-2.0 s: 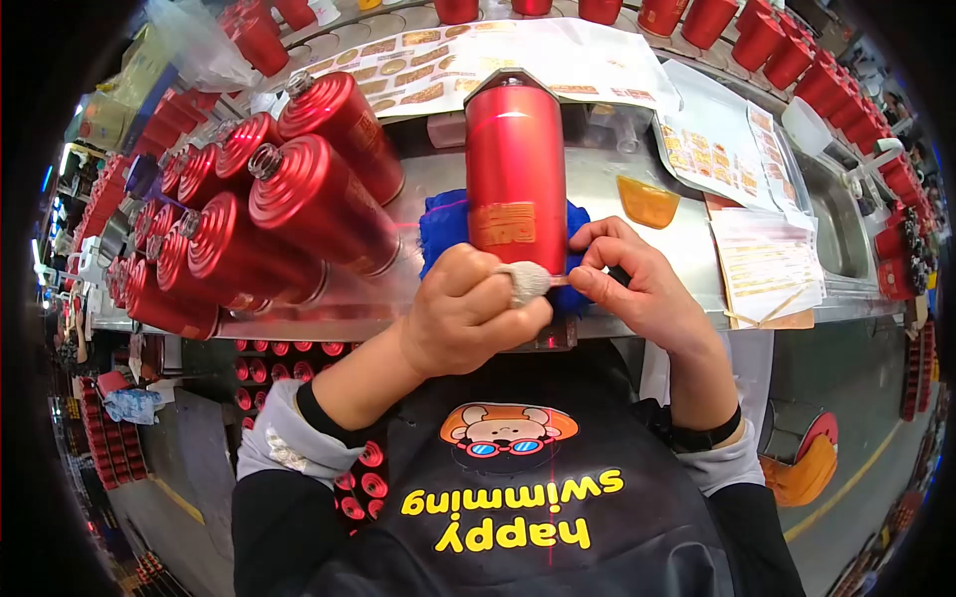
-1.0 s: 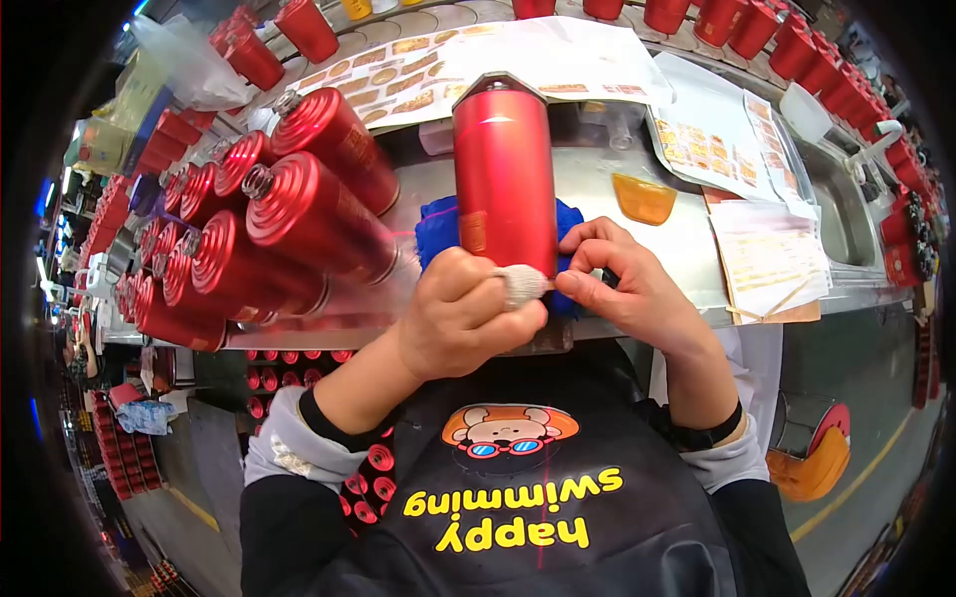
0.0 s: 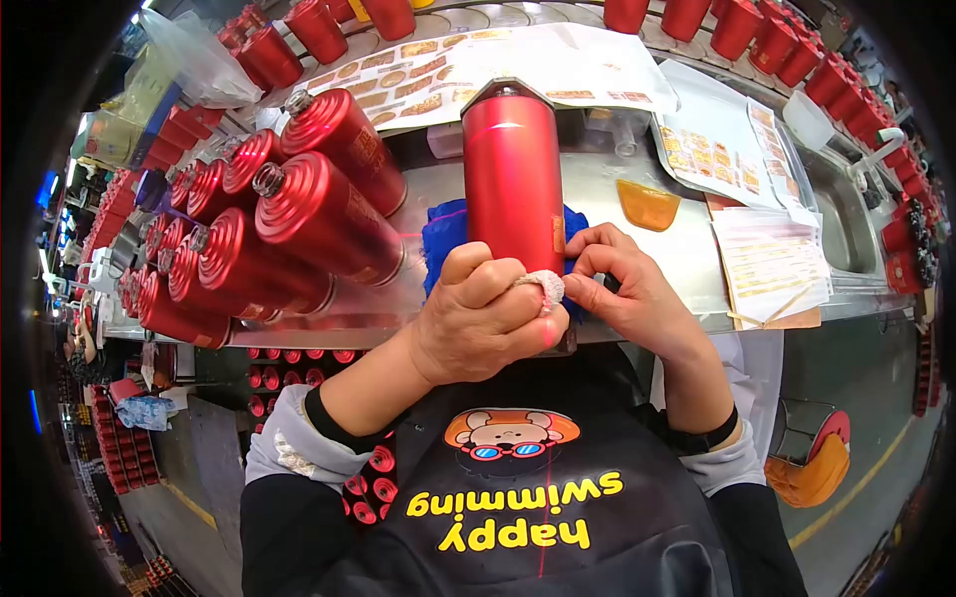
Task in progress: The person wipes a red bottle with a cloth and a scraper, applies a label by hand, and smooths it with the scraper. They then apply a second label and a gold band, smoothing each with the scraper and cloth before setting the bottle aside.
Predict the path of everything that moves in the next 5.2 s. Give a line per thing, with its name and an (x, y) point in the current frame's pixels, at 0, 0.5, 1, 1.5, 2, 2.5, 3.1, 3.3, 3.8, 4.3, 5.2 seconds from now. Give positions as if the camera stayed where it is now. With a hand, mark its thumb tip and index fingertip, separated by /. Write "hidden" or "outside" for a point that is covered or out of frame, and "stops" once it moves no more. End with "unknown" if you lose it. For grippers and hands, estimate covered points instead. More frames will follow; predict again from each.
dark green scraper: hidden hidden hidden hidden hidden hidden hidden hidden (513, 309) (529, 306) (537, 307)
left hand: (539, 328)/(557, 317) (512, 301)/(482, 227) (519, 277)/(474, 204) (525, 276)/(474, 202) (522, 277)/(472, 202) (483, 326)/(469, 300) (477, 316)/(478, 308) (515, 316)/(533, 303) (490, 309)/(484, 251) (521, 282)/(507, 209) (515, 298)/(477, 214)

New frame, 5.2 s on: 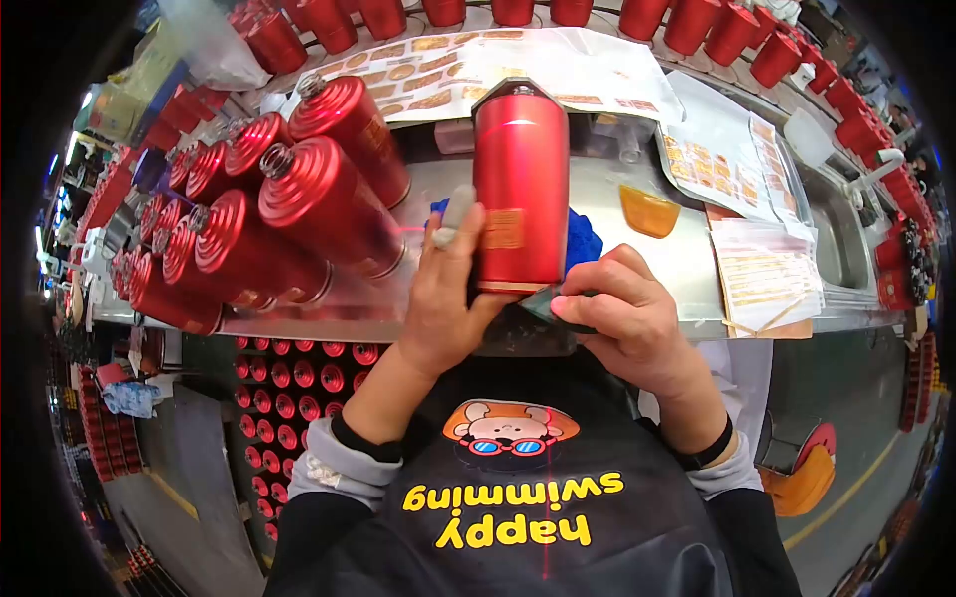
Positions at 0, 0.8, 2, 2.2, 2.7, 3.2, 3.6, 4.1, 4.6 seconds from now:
dark green scraper: (542, 304) (566, 307) hidden hidden hidden hidden hidden hidden hidden
gold lettered label: hidden hidden (800, 217) (802, 216) (802, 195) (738, 176) (713, 198) (738, 91) hidden
left hand: (518, 295)/(486, 209) (527, 287)/(478, 196) (520, 298)/(452, 210) (519, 292)/(457, 206) (523, 301)/(474, 202) (661, 184)/(659, 118) (601, 169)/(597, 155) (530, 315)/(493, 183) (538, 301)/(469, 176)
right hand: (577, 323)/(562, 308) (584, 326)/(584, 312) (801, 213)/(812, 218) (809, 208)/(818, 210) (811, 190)/(818, 192) (751, 174)/(753, 168) (718, 190)/(725, 190) (739, 75)/(737, 84) (716, 113)/(725, 114)

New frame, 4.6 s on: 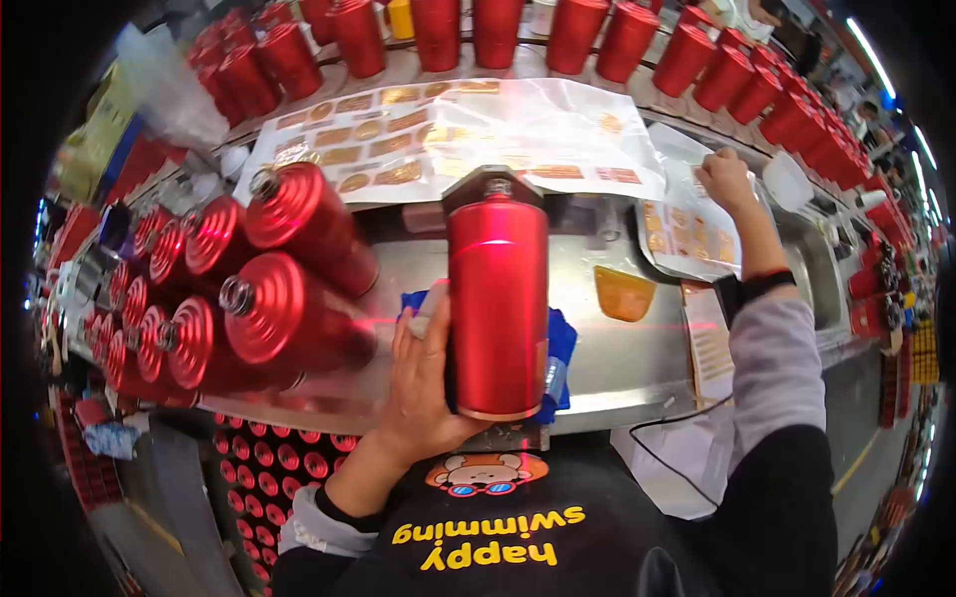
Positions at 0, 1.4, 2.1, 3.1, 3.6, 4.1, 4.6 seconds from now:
dark green scraper: hidden (577, 267) (568, 263) (563, 259) (562, 261) (562, 266) (554, 314)
left hand: (512, 412)/(442, 297) (497, 281)/(449, 224) (496, 258)/(446, 210) (489, 268)/(448, 215) (479, 246)/(455, 211) (487, 268)/(451, 213) (468, 263)/(454, 214)
right hand: (696, 170)/(705, 170) (527, 269)/(549, 252) (521, 267)/(548, 250) (513, 267)/(545, 249) (511, 268)/(543, 247) (507, 276)/(543, 247) (537, 267)/(553, 243)

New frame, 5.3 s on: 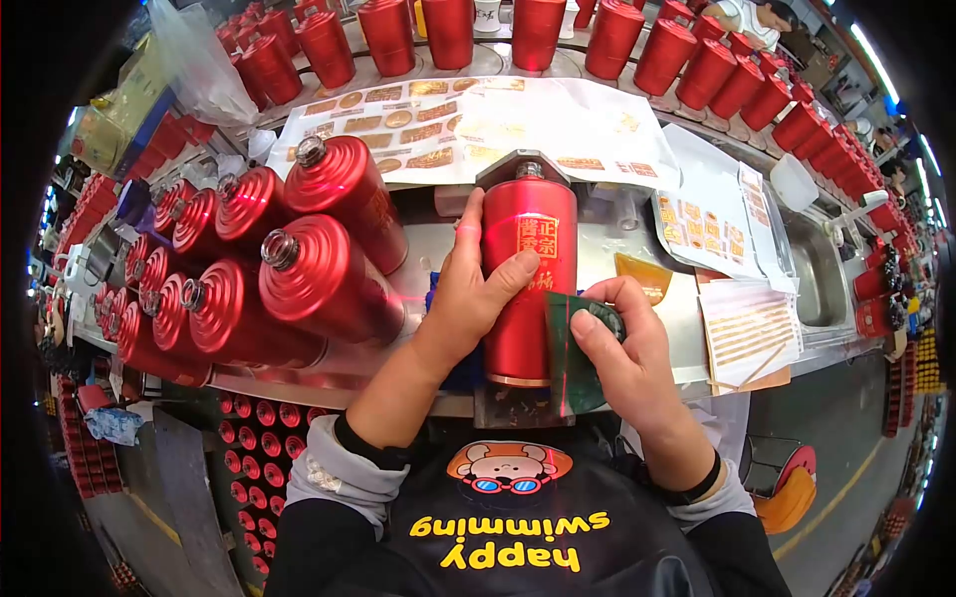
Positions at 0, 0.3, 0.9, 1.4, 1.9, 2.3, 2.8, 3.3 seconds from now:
dark green scraper: (577, 349) (571, 349) (568, 348) (596, 329) (524, 308) (533, 240) (592, 266) hidden
left hand: (531, 251)/(481, 197) (531, 252)/(481, 197) (532, 252)/(487, 193) (534, 254)/(480, 194) (538, 405)/(471, 279) (536, 404)/(467, 284) (543, 377)/(546, 300) (463, 237)/(486, 222)
right hand: (575, 317)/(581, 306) (573, 316)/(578, 306) (571, 313)/(576, 304) (588, 301)/(599, 284) (523, 317)/(521, 291) (563, 251)/(550, 238) (583, 284)/(584, 261) (649, 303)/(630, 274)

